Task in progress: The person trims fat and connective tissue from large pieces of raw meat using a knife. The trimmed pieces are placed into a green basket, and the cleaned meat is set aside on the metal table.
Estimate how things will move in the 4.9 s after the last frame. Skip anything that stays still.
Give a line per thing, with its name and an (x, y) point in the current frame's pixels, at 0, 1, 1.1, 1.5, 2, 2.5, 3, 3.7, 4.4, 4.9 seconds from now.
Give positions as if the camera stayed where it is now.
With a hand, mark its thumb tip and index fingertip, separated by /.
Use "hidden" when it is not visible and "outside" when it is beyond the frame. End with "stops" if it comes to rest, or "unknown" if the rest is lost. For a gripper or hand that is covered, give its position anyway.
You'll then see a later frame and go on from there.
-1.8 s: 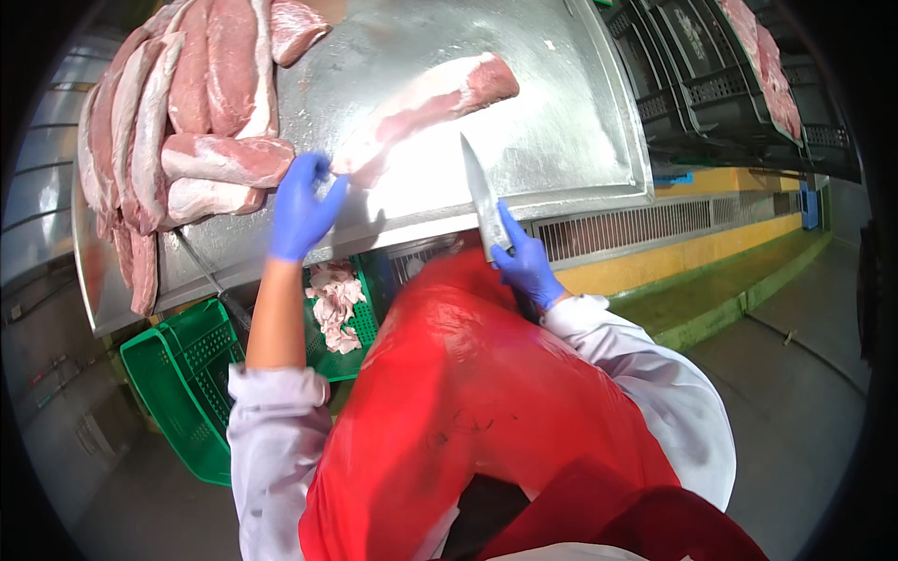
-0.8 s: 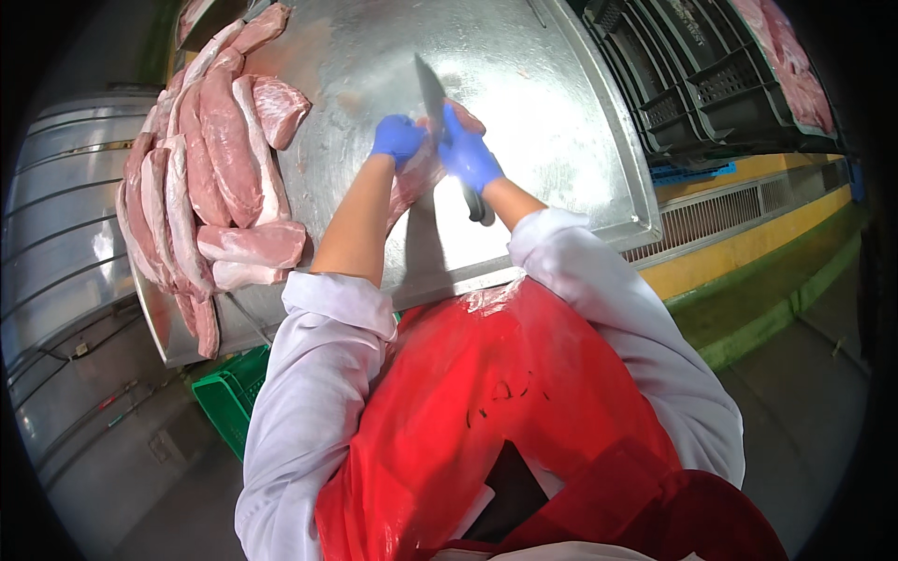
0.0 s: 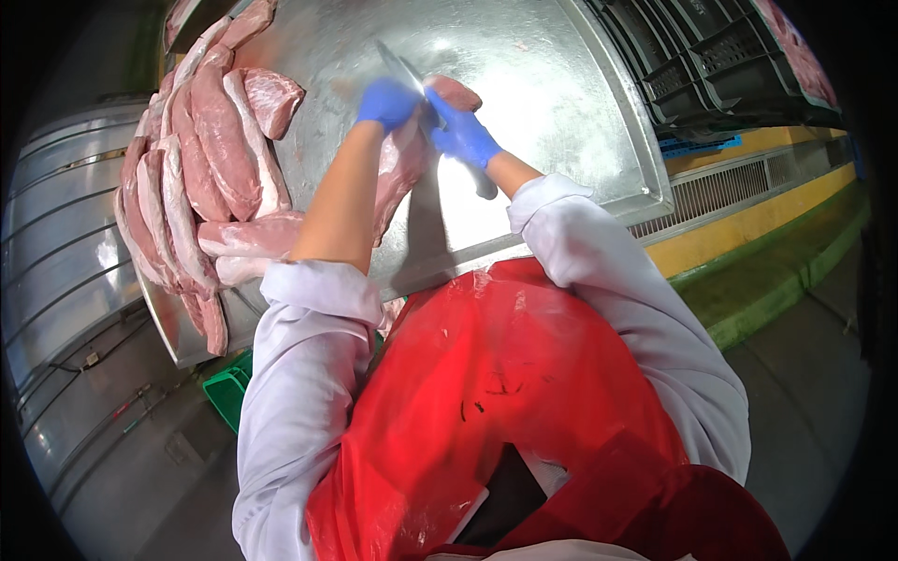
large knife with black handle: (436, 115) (414, 191) (405, 177) (399, 212) (393, 243) (392, 227) (483, 150) (485, 129) (427, 165) (427, 205)
raw pork loin: (410, 147) (397, 145) (394, 143) (384, 151) (382, 162) (382, 162) (382, 162) (416, 176) (393, 186) (385, 192)
long thin strip of fat: hidden (372, 106) (372, 102) (335, 126) (242, 243) (266, 414) hidden hidden hidden hidden
long thin strip of fat: hidden hidden hidden hidden hidden hidden hidden hidden (378, 126) (362, 139)
left hand: (413, 97)/(405, 101) (370, 73)/(373, 76) (371, 62)/(377, 66) (316, 73)/(324, 81) (154, 195)/(150, 175) (202, 504)/(197, 484) (328, 239)/(316, 229) (404, 104)/(392, 116) (376, 97)/(373, 110) (355, 91)/(361, 97)
right hand: (439, 144)/(431, 102) (413, 192)/(399, 152) (399, 186)/(388, 145) (392, 209)/(372, 180) (407, 254)/(376, 221) (412, 231)/(383, 210) (477, 156)/(475, 121) (486, 146)/(496, 96) (419, 163)/(400, 122) (431, 211)/(411, 173)

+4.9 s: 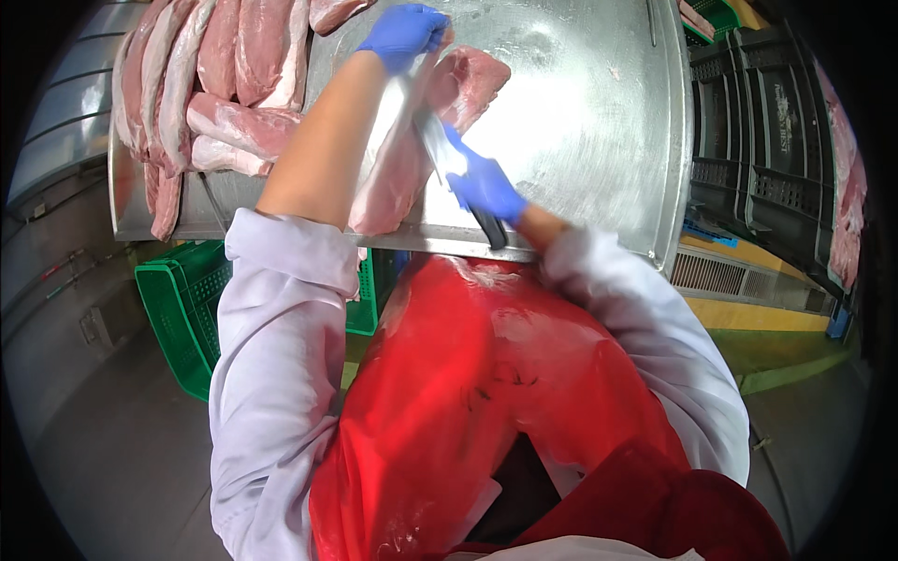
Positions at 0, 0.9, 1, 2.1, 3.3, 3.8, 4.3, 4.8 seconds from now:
large knife with black handle: (450, 168) (413, 149) (411, 157) (415, 237) (560, 193) (624, 158) (623, 146) (623, 146)
raw pork loin: (418, 137) (416, 140) (416, 141) (410, 142) (464, 107) (474, 77) (545, 136) hidden
cut half of pork loin: hidden hidden hidden hidden (344, 160) (460, 108) (541, 152) hidden
long thin strip of fat: (421, 73) (228, 269) (222, 258) hidden hidden hidden hidden hidden
left hand: (442, 24)/(445, 33) (67, 309)/(63, 288) (83, 323)/(80, 303) (350, 171)/(351, 179) (332, 166)/(335, 149) (454, 118)/(447, 100) (548, 177)/(527, 116) (414, 208)/(378, 164)
right hand: (453, 177)/(450, 130) (401, 169)/(401, 126) (405, 174)/(405, 131) (409, 247)/(398, 216) (564, 222)/(569, 174) (584, 185)/(611, 149) (539, 155)/(513, 139) outside

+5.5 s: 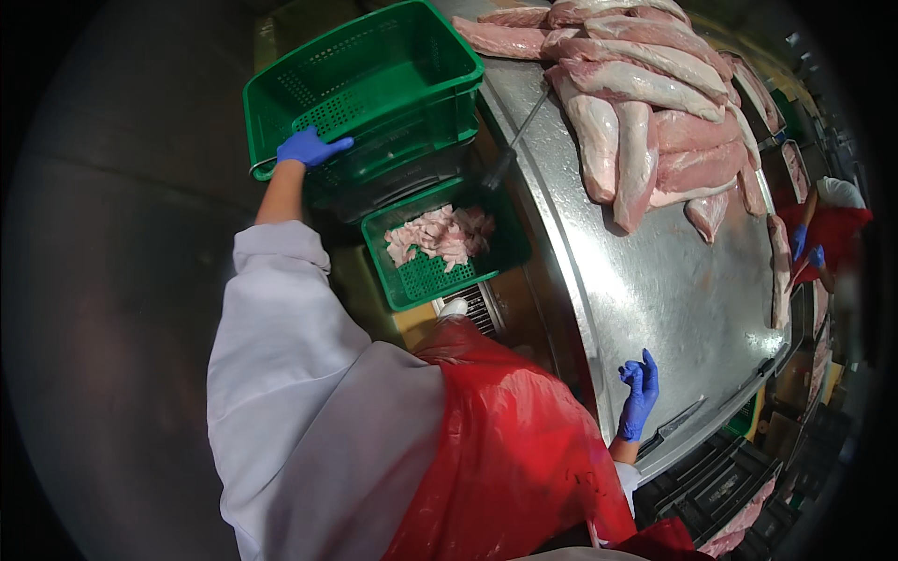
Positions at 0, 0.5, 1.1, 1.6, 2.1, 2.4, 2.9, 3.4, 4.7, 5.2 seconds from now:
large knife with black handle: (671, 424) (671, 424) (671, 424) (671, 424) (671, 424) (671, 424) (671, 424) (671, 424) (663, 470) (643, 470)
raw pork loin with fat cap: (645, 87) (645, 87) (645, 87) (645, 87) (645, 87) (645, 87) (645, 87) (645, 87) (664, 337) (664, 365)
large green plastic crate: (365, 105) (304, 97) (284, 136) (640, 164) (762, 521) outside (741, 553) (757, 524) outside outside
thin metal rod: (261, 165) (265, 160) (141, 122) (323, 141) hidden hidden hidden hidden hidden hidden
left hand: (348, 143)/(319, 125) (329, 136)/(318, 138) (124, 185)/(121, 178) (311, 162)/(313, 152) (349, 163)/(335, 146) (365, 143)/(356, 121) (461, 150)/(466, 127) (607, 155)/(616, 130) (658, 331)/(690, 317) (650, 364)/(670, 350)
right hand: (635, 366)/(642, 350) (426, 128)/(422, 92) (349, 72)/(386, 62) unknown

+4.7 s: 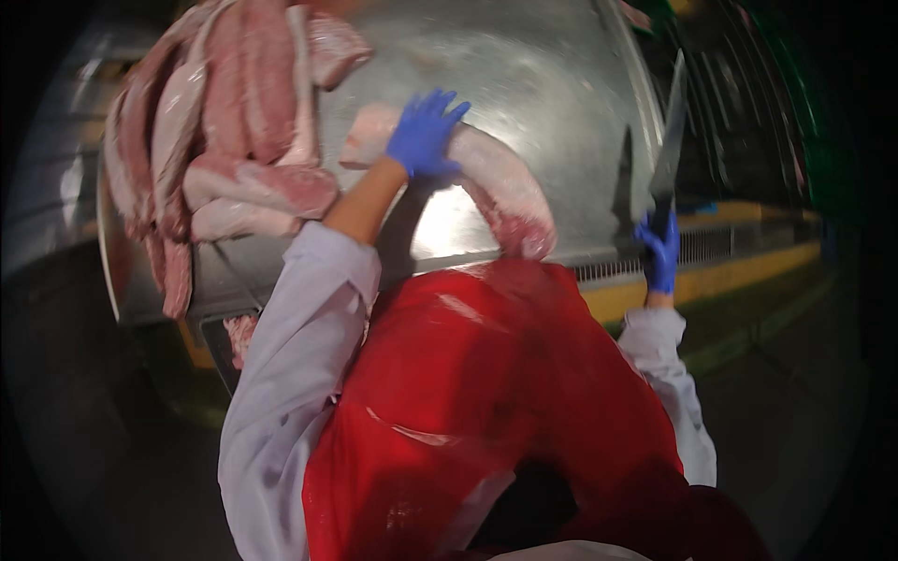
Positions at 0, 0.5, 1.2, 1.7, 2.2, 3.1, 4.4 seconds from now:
large knife with black handle: (666, 175) (656, 197) (548, 130) (600, 139) (524, 143) (489, 157) (431, 191)
raw pork loin with fat cap: (470, 157) (505, 151) (482, 143) (481, 138) (483, 148) (467, 144) (495, 147)
long wide strip of fat and meat: hidden hidden hidden hidden hidden (502, 118) (443, 216)
left hand: (461, 162)/(451, 109) (507, 174)/(498, 138) (478, 135)/(472, 128) (545, 125)/(528, 119) (539, 119)/(530, 125) (522, 81)/(520, 89) (538, 57)/(542, 73)
right hand: (646, 227)/(656, 205) (654, 213)/(652, 207) (556, 178)/(565, 143) (602, 150)/(629, 123) (544, 161)/(558, 126) (506, 172)/(516, 129) (416, 188)/(416, 161)

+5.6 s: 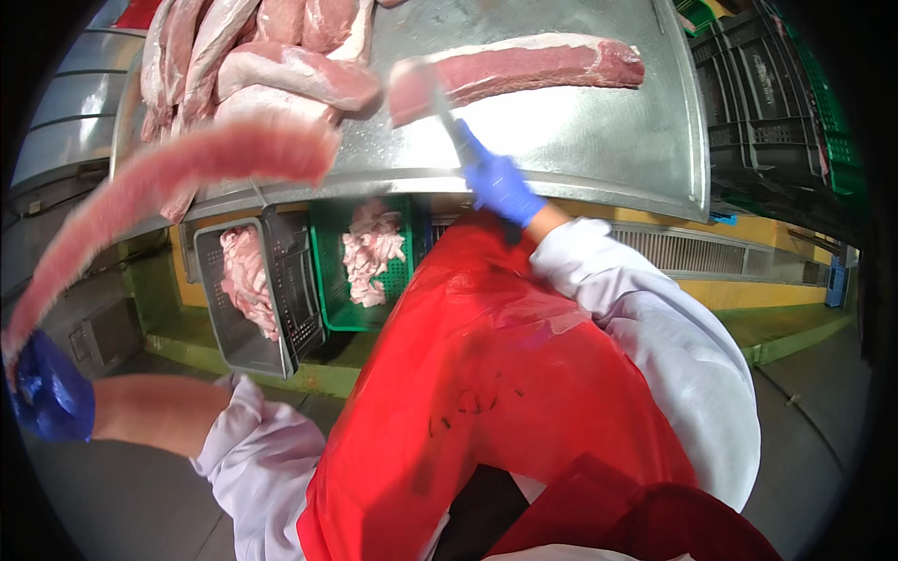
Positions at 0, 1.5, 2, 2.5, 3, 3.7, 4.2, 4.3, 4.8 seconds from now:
large knife with black handle: (463, 147) (589, 54) (577, 56) (514, 130) (552, 85) (605, 77) (550, 53) (534, 58) (542, 119)
raw pork loin with fat cap: (516, 66) (534, 72) (516, 78) (500, 88) (500, 88) (515, 96) (499, 98) (498, 101) (490, 94)
small meat trimming: hidden hidden (550, 37) outside (318, 105) hidden hidden hidden hidden
left hand: (23, 350)/(23, 343) (552, 42)/(543, 46) (553, 27)/(547, 31) outside (311, 102)/(293, 112) (520, 54)/(500, 43) (502, 65)/(493, 67) (501, 63)/(491, 65) (487, 40)/(484, 44)
right hand: (472, 158)/(472, 117) (585, 61)/(600, 37) (571, 69)/(580, 46) (520, 122)/(520, 86) (550, 83)/(554, 60) (599, 87)/(612, 59) (548, 59)/(559, 31) (534, 62)/(535, 34) (543, 111)/(529, 78)

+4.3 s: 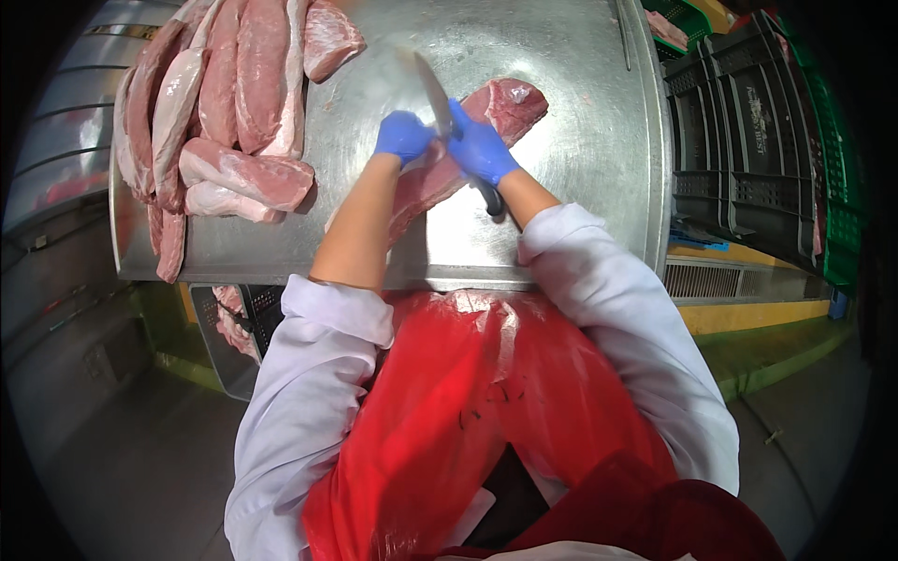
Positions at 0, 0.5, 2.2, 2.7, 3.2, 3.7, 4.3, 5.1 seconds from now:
large knife with black handle: (453, 133) (456, 212) (344, 278) (450, 216) (558, 279) (639, 255) (638, 291) (650, 324)
raw pork loin with fat cap: (438, 165) (425, 162) (372, 200) (419, 169) (481, 129) (481, 129) (499, 127) hidden
flat pink strip of meat and fat: hidden (393, 152) (197, 426) hidden hidden hidden hidden hidden
left hand: (426, 136)/(417, 138) (407, 114)/(405, 118) (161, 445)/(160, 431) (396, 213)/(371, 169) (371, 209)/(387, 173) unknown
right hand: (452, 139)/(455, 101) (455, 206)/(445, 162) (360, 295)/(339, 256) (452, 214)/(439, 170) (554, 307)/(575, 267) (626, 286)/(654, 249) (630, 292)/(656, 261) (633, 335)/(665, 322)

